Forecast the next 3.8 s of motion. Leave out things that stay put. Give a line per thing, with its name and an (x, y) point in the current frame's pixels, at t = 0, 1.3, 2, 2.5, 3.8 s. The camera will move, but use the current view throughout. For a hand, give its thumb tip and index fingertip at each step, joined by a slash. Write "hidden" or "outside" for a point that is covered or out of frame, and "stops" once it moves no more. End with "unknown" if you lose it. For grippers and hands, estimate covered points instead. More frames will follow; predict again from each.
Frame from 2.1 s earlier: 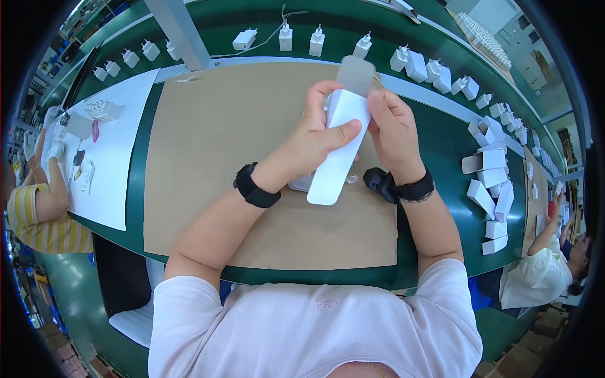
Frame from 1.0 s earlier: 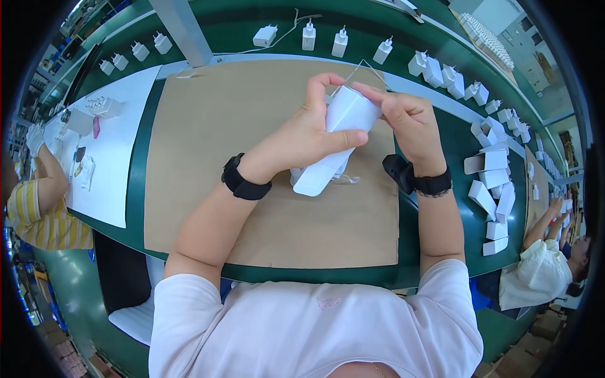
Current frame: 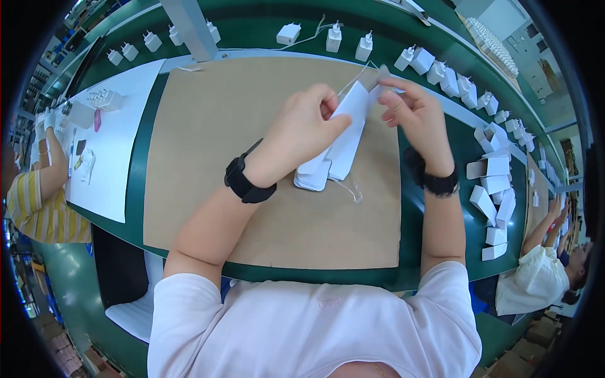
white cardboard box: (344, 121) (331, 130) (427, 46) (446, 68) (446, 68)
white cardboard box: hidden hidden (317, 137) (325, 117) (316, 120)
left hand: (343, 122)/(328, 116) (363, 135)/(335, 78) (322, 135)/(306, 113) (332, 117)/(320, 108) (337, 103)/(318, 72)
right hand: (386, 98)/(383, 81) (375, 99)/(364, 80) (439, 59)/(447, 48) (349, 107)/(348, 78) (359, 87)/(345, 69)

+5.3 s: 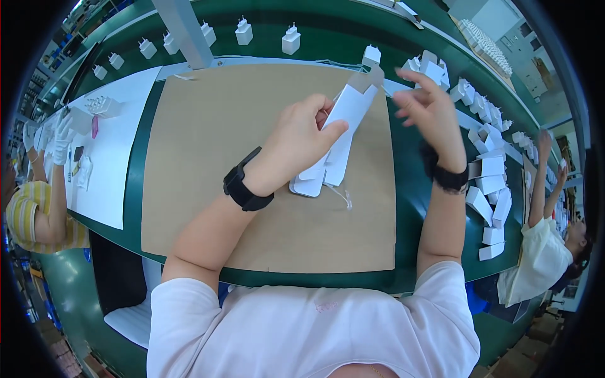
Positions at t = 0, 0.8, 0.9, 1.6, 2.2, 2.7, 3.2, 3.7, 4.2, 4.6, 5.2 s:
white cardboard box: (342, 121) (368, 132) (349, 140) (357, 137) (334, 131) (356, 74) (404, 57) stops
white cardboard box: hidden hidden hidden hidden hidden (305, 149) (321, 118) (323, 112) (308, 125) stops
left hand: (345, 127)/(331, 119) (378, 150)/(349, 83) (380, 155)/(344, 84) (355, 110)/(338, 84) (360, 140)/(329, 82) (333, 126)/(304, 78) (318, 124)/(305, 116) (336, 127)/(318, 83) (320, 107)/(304, 72) (317, 113)/(298, 69) (314, 103)/(295, 72)
right hand: (399, 100)/(397, 84) (366, 130)/(372, 111) (366, 126)/(369, 105) (367, 99)/(356, 94) (369, 102)/(355, 86) (397, 75)/(398, 53) (365, 84)/(359, 68) (335, 106)/(348, 102) (342, 84)/(325, 78) (334, 86)/(320, 73) (321, 99)/(310, 79)

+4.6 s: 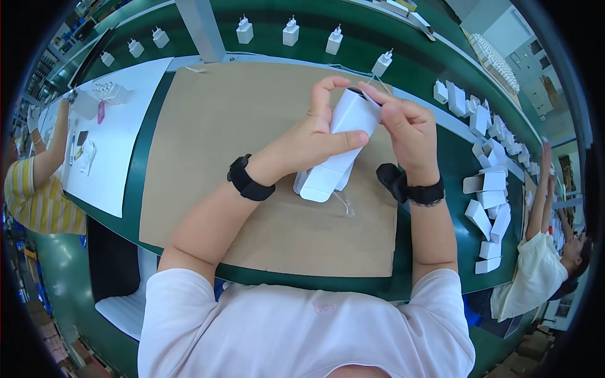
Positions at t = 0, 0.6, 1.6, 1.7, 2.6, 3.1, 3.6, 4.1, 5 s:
white cardboard box: (342, 140) (334, 137) (450, 79) stops
white cardboard box: hidden hidden (329, 118) (329, 111) (348, 124) (346, 130) (348, 140) (412, 40) (412, 55)
white cardboard box: hidden hidden hidden hidden hidden hidden hidden (327, 148) (328, 114)
left hand: (365, 133)/(342, 82) (362, 122)/(337, 83) (339, 107)/(328, 99) (336, 101)/(325, 95) (332, 106)/(319, 90) (349, 142)/(324, 82) (362, 141)/(333, 85) (317, 151)/(303, 124) (345, 131)/(328, 82)
right hand: (384, 109)/(368, 92) (366, 117)/(356, 95) (347, 106)/(352, 79) (339, 109)/(340, 86) (344, 108)/(335, 92) (358, 112)/(346, 99) (370, 115)/(359, 104) (413, 52)/(421, 32) (343, 118)/(353, 106)

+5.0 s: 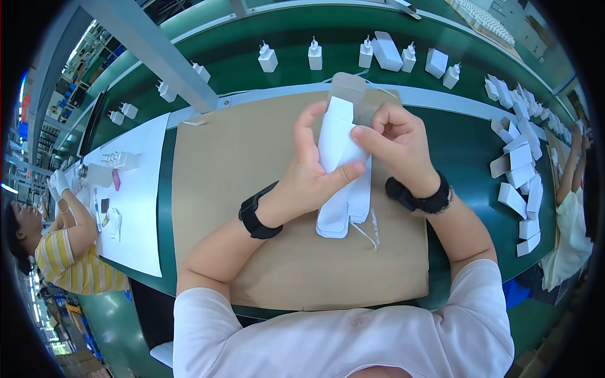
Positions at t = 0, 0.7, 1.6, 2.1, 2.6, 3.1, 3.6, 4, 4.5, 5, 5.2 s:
white cardboard box: (338, 156) (355, 177) (336, 172) (379, 67) stops
white cardboard box: hidden hidden hidden (328, 183) (326, 156) (321, 165) (319, 176) (302, 180) (292, 178) (338, 69) (338, 69)
left hand: (362, 164)/(331, 112) (350, 168)/(322, 109) (357, 162)/(330, 114) (339, 176)/(319, 155) (339, 158)/(327, 142) (353, 173)/(323, 111) (339, 154)/(325, 121) (344, 177)/(311, 116) (339, 173)/(304, 114) (318, 169)/(300, 139) (302, 163)/(286, 127)
right hand: (357, 146)/(364, 130) (362, 134)/(347, 126) (367, 151)/(355, 139) (387, 101)/(388, 85) (351, 139)/(348, 112) (343, 150)/(352, 125) (348, 140)/(338, 122) (350, 137)/(334, 119) (337, 155)/(325, 133) (374, 92)/(373, 77) (347, 131)/(344, 114)

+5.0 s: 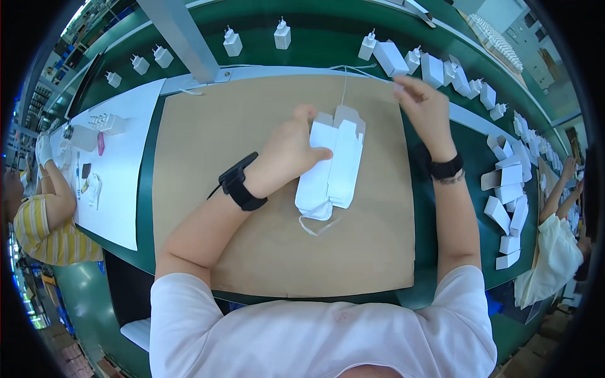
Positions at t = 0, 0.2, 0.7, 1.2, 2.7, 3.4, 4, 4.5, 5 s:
white cardboard box: (329, 161) (323, 159) (332, 140) (331, 151) (360, 71) (388, 53) stops
white cardboard box: hidden hidden hidden hidden (317, 156) (336, 127) (329, 160) (327, 156) (323, 154)
left hand: (333, 158)/(314, 124) (315, 149)/(305, 110) (339, 139)/(328, 113) (354, 153)/(329, 88) (333, 148)/(302, 92) (331, 144)/(317, 102) (346, 145)/(330, 113) (349, 159)/(323, 97) (346, 159)/(323, 97)
right hand: (397, 92)/(398, 77) (367, 124)/(365, 107) (348, 130)/(347, 114) (345, 126)/(353, 94) (392, 70)/(396, 45) (342, 127)/(343, 113) (347, 127)/(341, 117) (356, 126)/(346, 110) (353, 127)/(342, 113)

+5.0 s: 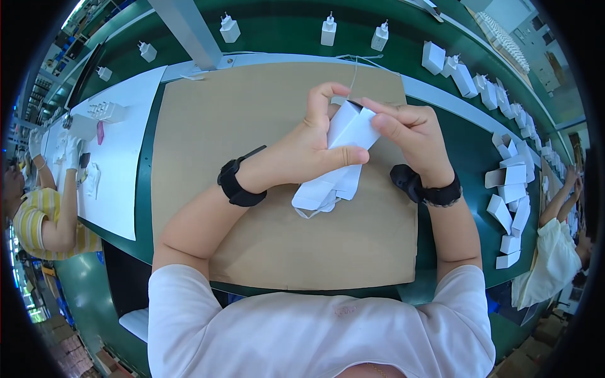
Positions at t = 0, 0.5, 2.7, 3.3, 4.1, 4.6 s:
white cardboard box: (340, 151) (376, 21) (425, 38) stops
white cardboard box: hidden (330, 158) (359, 144) (341, 157) (396, 19) (389, 27)
white cardboard box: hidden hidden hidden hidden (339, 159) (329, 139)
left hand: (366, 158)/(342, 90) (341, 170)/(323, 110) (367, 141)/(347, 85) (362, 155)/(333, 84) (336, 162)/(312, 108) (317, 146)/(312, 101)
right hand: (374, 124)/(362, 108) (400, 40)/(405, 19) (386, 107)/(381, 99) (382, 120)/(361, 99) (411, 34)/(412, 9) (369, 115)/(367, 93)

